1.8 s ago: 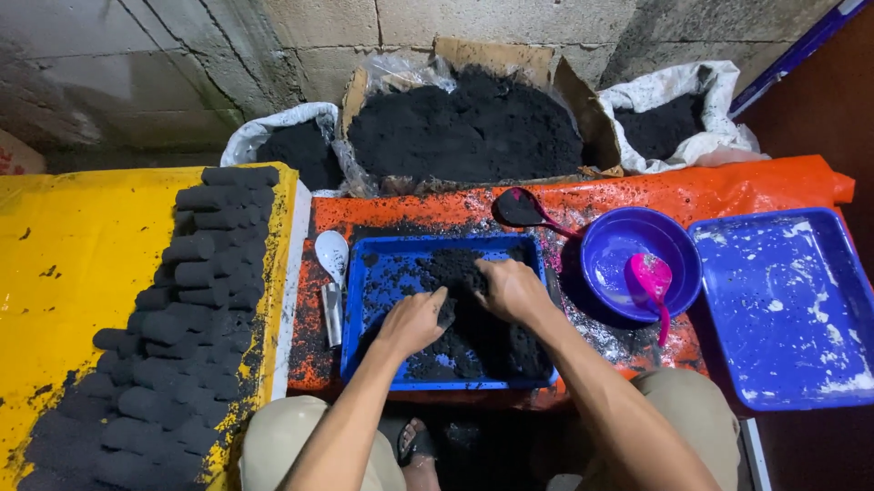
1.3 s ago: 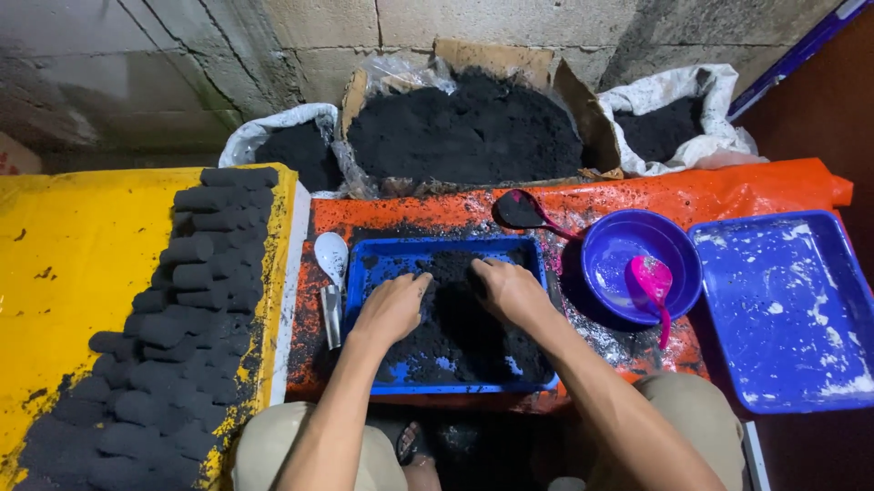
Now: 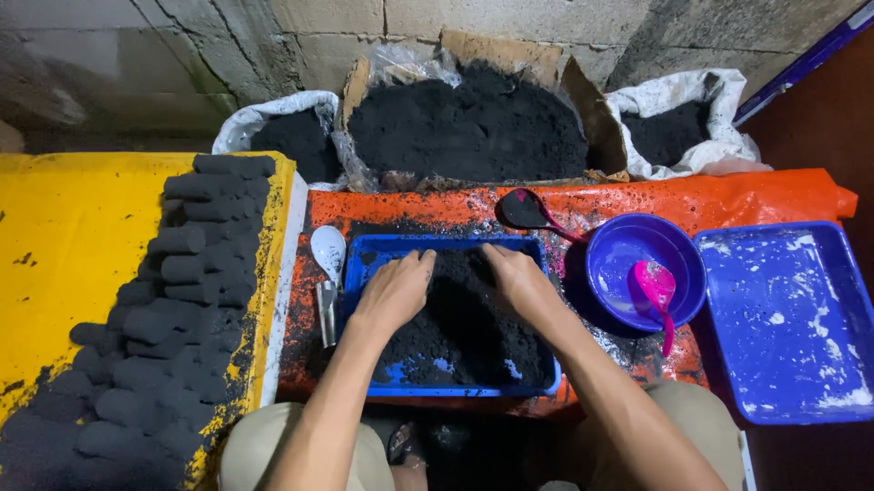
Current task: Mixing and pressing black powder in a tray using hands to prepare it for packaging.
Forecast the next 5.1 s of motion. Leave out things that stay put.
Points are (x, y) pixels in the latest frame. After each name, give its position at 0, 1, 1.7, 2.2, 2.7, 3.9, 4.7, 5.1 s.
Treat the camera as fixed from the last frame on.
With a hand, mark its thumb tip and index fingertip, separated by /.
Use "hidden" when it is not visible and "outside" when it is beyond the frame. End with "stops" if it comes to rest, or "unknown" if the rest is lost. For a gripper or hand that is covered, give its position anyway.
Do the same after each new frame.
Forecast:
left hand: (417, 281)/(429, 257) (427, 281)/(439, 259) (414, 278)/(430, 260) (416, 279)/(421, 267) (418, 295)/(419, 281) (453, 351)/(450, 281) (361, 350)/(384, 303) (400, 351)/(400, 301)
right hand: (487, 288)/(483, 257) (491, 288)/(489, 241) (489, 282)/(488, 261) (479, 286)/(476, 279) (439, 351)/(428, 307) (468, 371)/(457, 301) (490, 369)/(524, 317) (467, 343)/(510, 301)

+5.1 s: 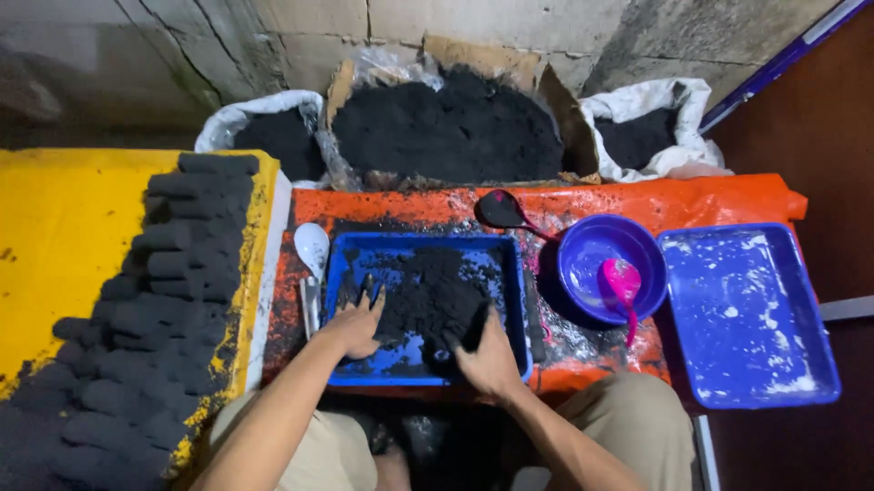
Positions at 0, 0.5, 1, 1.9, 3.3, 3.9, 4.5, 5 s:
left hand: (380, 343)/(381, 295) (428, 291)/(398, 269) (422, 321)/(418, 274) (427, 285)/(418, 305) (402, 272)/(413, 257) (403, 274)/(418, 254) (405, 275)/(414, 254) (405, 257)/(414, 246)
right hand: (443, 334)/(484, 296) (442, 320)/(473, 289) (418, 345)/(431, 267) (447, 319)/(449, 301) (468, 298)/(468, 278) (467, 298)/(464, 270) (460, 274)/(460, 264) (474, 274)/(463, 261)

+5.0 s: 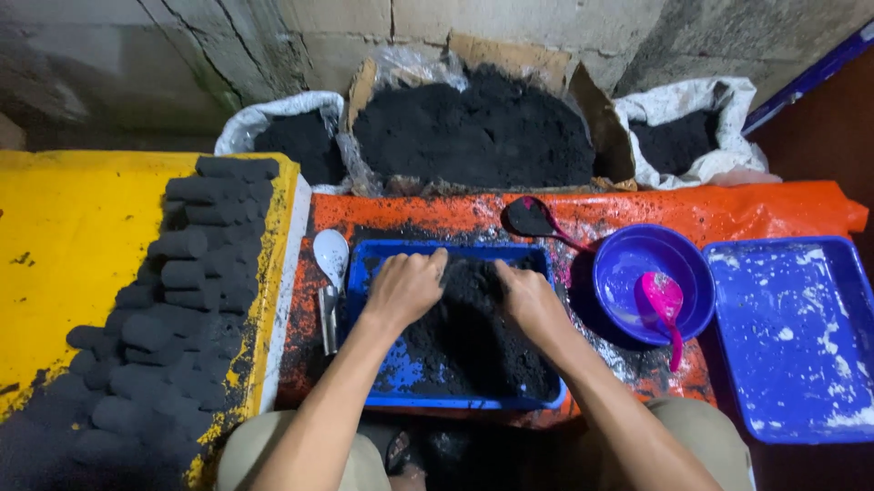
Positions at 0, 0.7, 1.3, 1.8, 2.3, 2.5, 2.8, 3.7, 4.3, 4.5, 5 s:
left hand: (432, 271)/(441, 258) (432, 285)/(437, 263) (498, 379)/(446, 290) (452, 361)/(455, 306) (425, 313)/(426, 314) (399, 308)/(404, 283) (412, 313)/(423, 275) (424, 310)/(436, 273) (419, 307)/(432, 279) (419, 313)/(432, 281) (408, 308)/(419, 269)
right hand: (506, 291)/(495, 275) (520, 305)/(508, 282) (495, 343)/(515, 294) (460, 351)/(463, 304) (492, 315)/(487, 297) (496, 317)/(494, 286) (487, 315)/(480, 283) (484, 309)/(480, 266) (487, 305)/(479, 270) (482, 292)/(473, 263) (481, 292)/(482, 250)

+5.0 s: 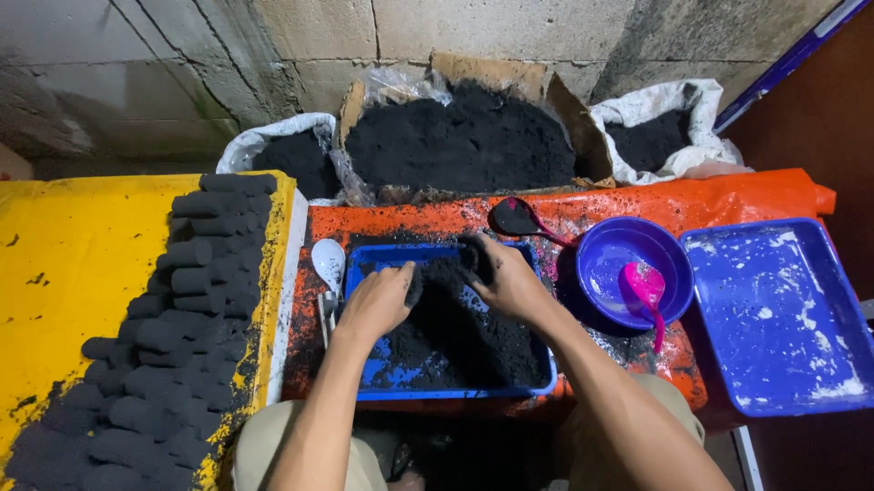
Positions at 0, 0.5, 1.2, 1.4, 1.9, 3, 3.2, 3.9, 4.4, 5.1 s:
left hand: (399, 302)/(409, 267) (405, 303)/(417, 272) (400, 300)/(414, 269) (399, 295)/(410, 263) (398, 290)/(408, 259) (397, 299)/(402, 272) (400, 299)/(403, 277) (412, 296)/(413, 272) (404, 296)/(411, 263) (403, 280)/(410, 277)
right hand: (463, 280)/(462, 242) (471, 288)/(465, 263) (465, 291)/(465, 244) (464, 287)/(463, 243) (477, 278)/(470, 266) (439, 308)/(425, 296) (456, 309)/(453, 290) (487, 278)/(483, 257) (493, 269)/(494, 265) (485, 286)/(481, 267)

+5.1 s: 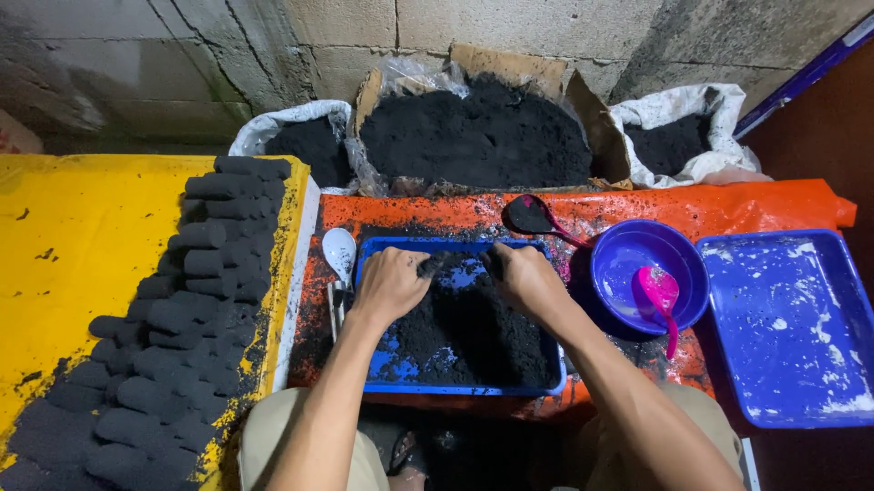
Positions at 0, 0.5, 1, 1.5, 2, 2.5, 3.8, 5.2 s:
left hand: (417, 272)/(423, 269) (417, 281)/(431, 256) (468, 367)/(450, 289) (452, 355)/(464, 309) (438, 352)/(411, 293) (441, 335)/(448, 294) (433, 302)/(438, 273) (418, 280)/(426, 256)
right hand: (499, 282)/(495, 262) (494, 276)/(491, 251) (494, 294)/(489, 276) (483, 348)/(475, 298) (469, 359)/(482, 289) (471, 358)/(471, 290) (490, 300)/(495, 268) (502, 257)/(502, 255)

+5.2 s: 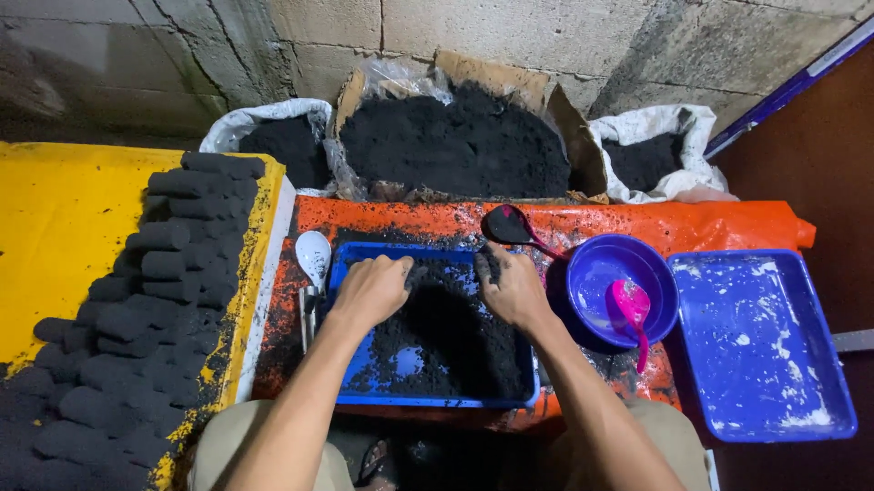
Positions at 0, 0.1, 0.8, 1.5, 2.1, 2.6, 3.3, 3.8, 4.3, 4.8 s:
left hand: (396, 291)/(405, 266) (406, 288)/(415, 265) (400, 287)/(408, 271) (387, 291)/(400, 260) (389, 289)/(390, 280) (426, 317)/(413, 276) (439, 359)/(408, 291) (414, 341)/(421, 307) (418, 324)/(421, 314) (411, 314)/(418, 304)
right hand: (483, 270)/(483, 267) (482, 268)/(479, 265) (477, 279)/(483, 267) (483, 306)/(471, 273) (471, 317)/(468, 271) (444, 360)/(441, 295) (450, 372)/(458, 287) (446, 391)/(443, 306) (448, 359)/(442, 319) (471, 309)/(468, 280)

